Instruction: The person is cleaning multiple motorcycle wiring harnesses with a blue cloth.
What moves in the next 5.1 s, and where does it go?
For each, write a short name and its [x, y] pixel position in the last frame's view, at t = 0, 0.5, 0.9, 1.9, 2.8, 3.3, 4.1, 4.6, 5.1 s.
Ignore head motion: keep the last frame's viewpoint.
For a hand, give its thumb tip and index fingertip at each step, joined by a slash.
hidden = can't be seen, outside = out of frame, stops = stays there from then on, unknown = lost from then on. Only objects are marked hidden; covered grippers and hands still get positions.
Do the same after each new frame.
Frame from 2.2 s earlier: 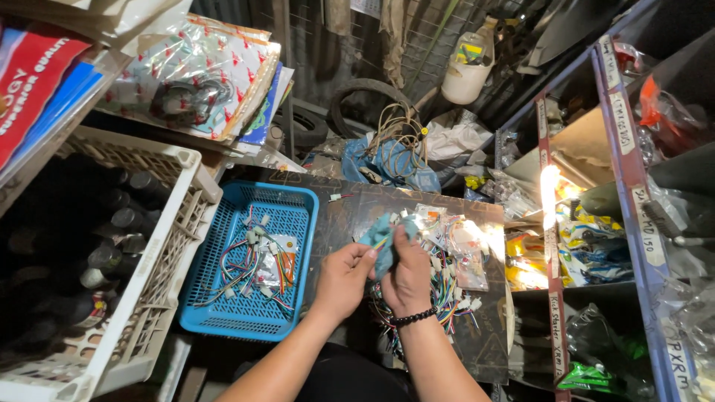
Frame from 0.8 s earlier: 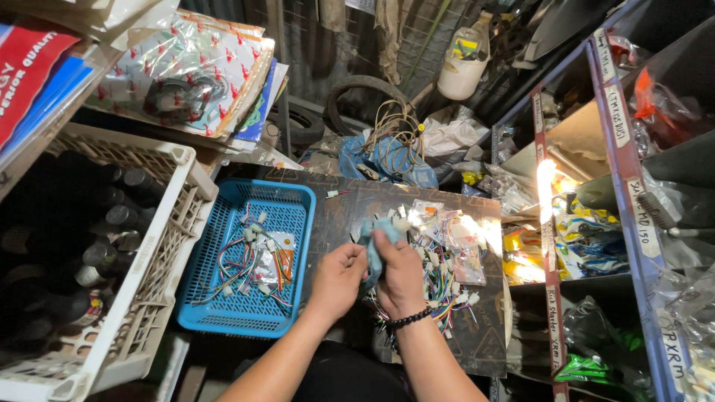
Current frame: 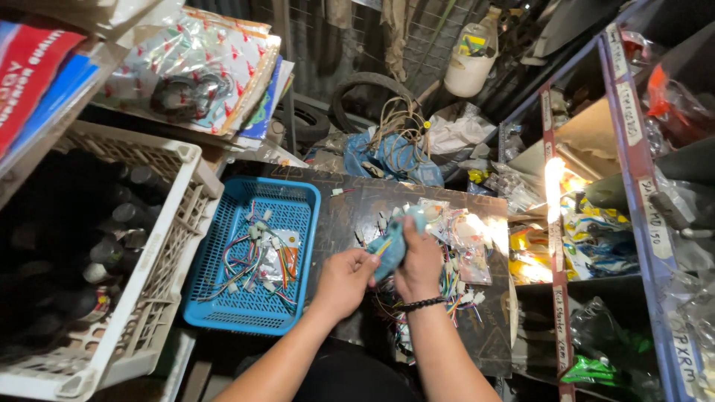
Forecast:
blue cloth: [390, 246] [382, 242] [339, 237] [325, 251] [380, 249] [383, 242] [361, 238] [348, 240] [355, 258]
multicolored wiring harness: [382, 248] [375, 244] [344, 227] [330, 247] [372, 248] [378, 243] [361, 246] [346, 247] [347, 262]
left hand: [374, 260]/[376, 270] [366, 258]/[370, 267] [333, 256]/[336, 259] [325, 265]/[327, 267] [364, 265]/[365, 272] [373, 258]/[377, 272] [356, 265]/[363, 276] [343, 266]/[354, 276] [344, 270]/[352, 279]
right hand: [410, 213]/[406, 224] [400, 215]/[394, 222] [340, 231]/[338, 238] [323, 243]/[322, 259] [391, 226]/[386, 230] [385, 226]/[383, 234] [364, 237]/[367, 233] [345, 239]/[344, 239] [357, 245]/[357, 245]

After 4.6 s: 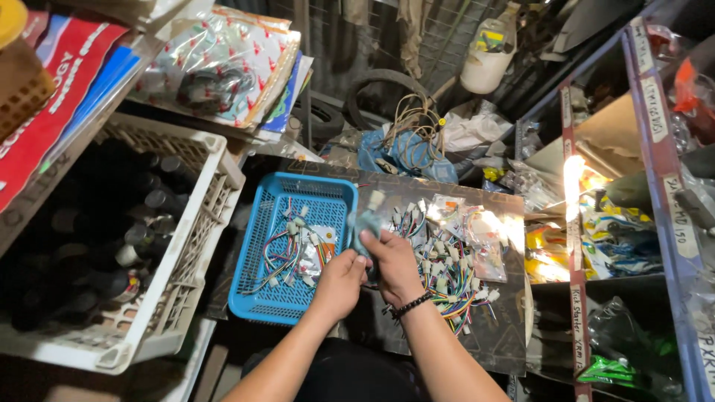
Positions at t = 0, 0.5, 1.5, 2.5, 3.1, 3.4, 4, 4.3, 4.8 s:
blue cloth: [366, 233] [374, 251] [387, 234] [392, 232] [379, 226] [382, 226] [394, 227] [385, 231] [393, 235]
multicolored wiring harness: [364, 240] [365, 256] [376, 241] [387, 242] [381, 223] [384, 238] [386, 246] [377, 247] [383, 250]
left hand: [361, 259]/[372, 269] [363, 264]/[370, 272] [372, 254]/[377, 260] [378, 257]/[384, 271] [367, 249]/[383, 261] [374, 257]/[381, 266] [379, 260]/[385, 269] [373, 259]/[378, 270] [379, 262]/[378, 272]
right hand: [364, 232]/[362, 232] [375, 238]/[375, 239] [401, 211]/[395, 216] [405, 217]/[398, 227] [389, 220]/[389, 231] [402, 215]/[388, 218] [402, 228]/[396, 230] [392, 235]/[385, 240] [393, 246]/[385, 239]

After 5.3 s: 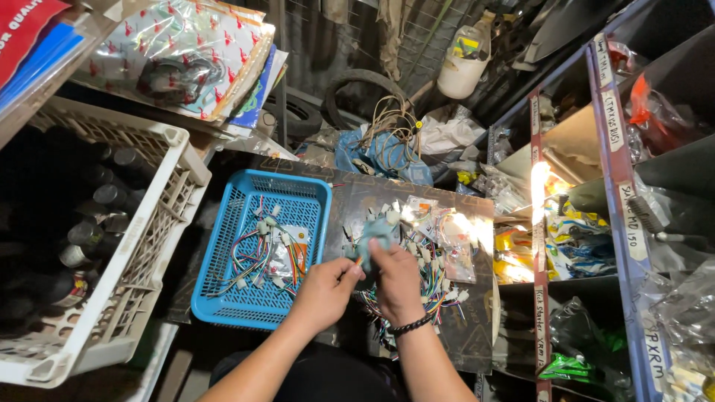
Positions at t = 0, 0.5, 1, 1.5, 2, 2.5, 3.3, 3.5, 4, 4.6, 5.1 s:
blue cloth: [373, 240] [360, 248] [357, 242] [358, 244] [362, 245] [360, 250] [373, 255] [369, 253] [375, 247] stops
left hand: [357, 273]/[359, 280] [346, 262]/[350, 270] [350, 262]/[349, 272] [353, 262]/[352, 271] [354, 266]/[354, 273] [353, 268]/[355, 273] [354, 273]/[358, 279] [352, 270]/[352, 276] [354, 273]/[350, 285] stops
right hand: [375, 246]/[367, 248] [365, 240]/[358, 244] [358, 242]/[351, 246] [358, 245]/[350, 247] [362, 247]/[355, 252] [361, 249]/[355, 256] [387, 235]/[378, 233] stops

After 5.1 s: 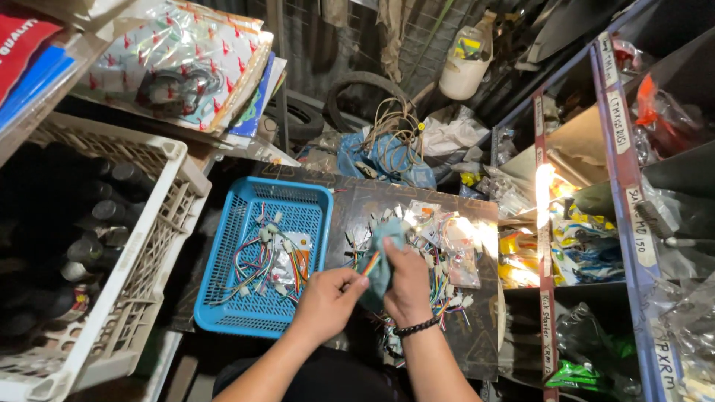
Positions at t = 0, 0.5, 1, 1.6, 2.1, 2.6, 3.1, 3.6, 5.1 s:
blue cloth: [382, 255] [383, 253] [378, 258] [354, 265] [344, 268] [329, 271] [317, 278] [396, 292] [417, 289]
multicolored wiring harness: [370, 265] [372, 263] [366, 264] [356, 269] [345, 262] [325, 269] [287, 260] [267, 260] [267, 260]
left hand: [362, 285]/[361, 292] [362, 285]/[360, 292] [361, 279]/[357, 280] [352, 278]/[348, 287] [335, 269]/[334, 282] [311, 284]/[311, 282] [301, 282]/[287, 266] [384, 285]/[377, 267] [424, 249]/[419, 252]
right hand: [390, 244]/[383, 247] [391, 242]/[381, 243] [381, 250]/[378, 251] [358, 259]/[353, 258] [347, 260]/[338, 263] [331, 254]/[323, 254] [314, 261]/[309, 265] [400, 275]/[393, 276] [430, 253]/[423, 258]

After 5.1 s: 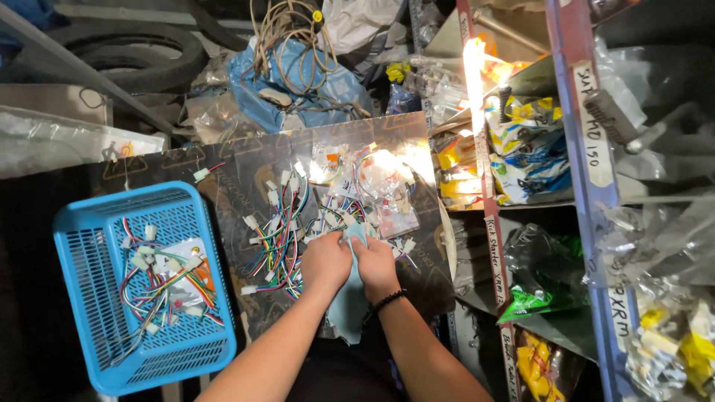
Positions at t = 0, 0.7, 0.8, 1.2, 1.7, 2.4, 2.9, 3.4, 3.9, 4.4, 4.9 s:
blue cloth: [351, 284] [343, 268] [335, 273] [296, 309] [229, 353] [203, 386] [223, 390] [220, 388] [211, 393] outside [216, 388]
small thin-wired harness with white connector: [342, 237] [324, 241] [317, 251] [264, 282] [209, 334] [188, 367] [216, 365] [199, 373] [203, 375] [195, 381] [208, 367]
left hand: [343, 241]/[342, 239] [330, 248]/[330, 238] [321, 256]/[321, 244] [261, 294]/[260, 278] [215, 344]/[211, 319] [202, 373]/[188, 337] [217, 365]/[226, 355] [200, 372]/[215, 358] [209, 370]/[221, 362] [194, 370]/[214, 380] [209, 365]/[221, 362]
right hand: [356, 236]/[351, 241] [348, 232]/[347, 236] [337, 237]/[335, 241] [309, 269]/[311, 267] [221, 330]/[222, 319] [184, 377]/[196, 368] [212, 356]/[211, 350] [246, 324]/[225, 348] [207, 347]/[205, 368] [191, 373]/[193, 373] [199, 354]/[204, 355]

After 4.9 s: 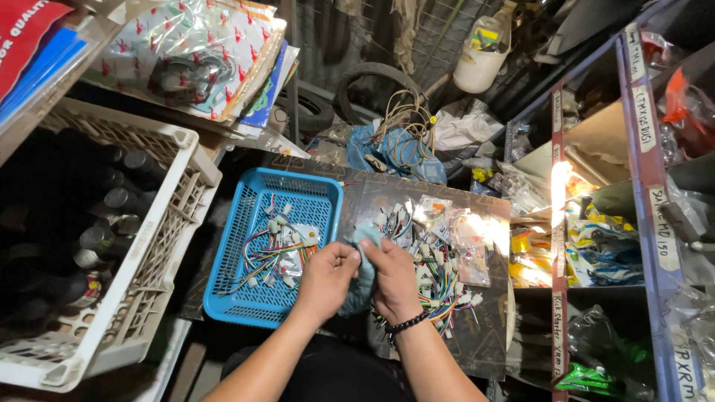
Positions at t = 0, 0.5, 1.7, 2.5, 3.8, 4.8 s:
blue cloth: [361, 268] [370, 265] [363, 239] [377, 240] [371, 236] [339, 252]
left hand: [356, 256]/[360, 261] [365, 265]/[362, 259] [352, 262]/[360, 266] [357, 269]/[361, 267] [358, 267]/[357, 263] [328, 256]/[318, 253]
right hand: [363, 238]/[362, 243] [385, 230]/[380, 239] [360, 241]/[361, 249] [378, 239]/[375, 245] [381, 232]/[374, 239] [339, 227]/[338, 234]

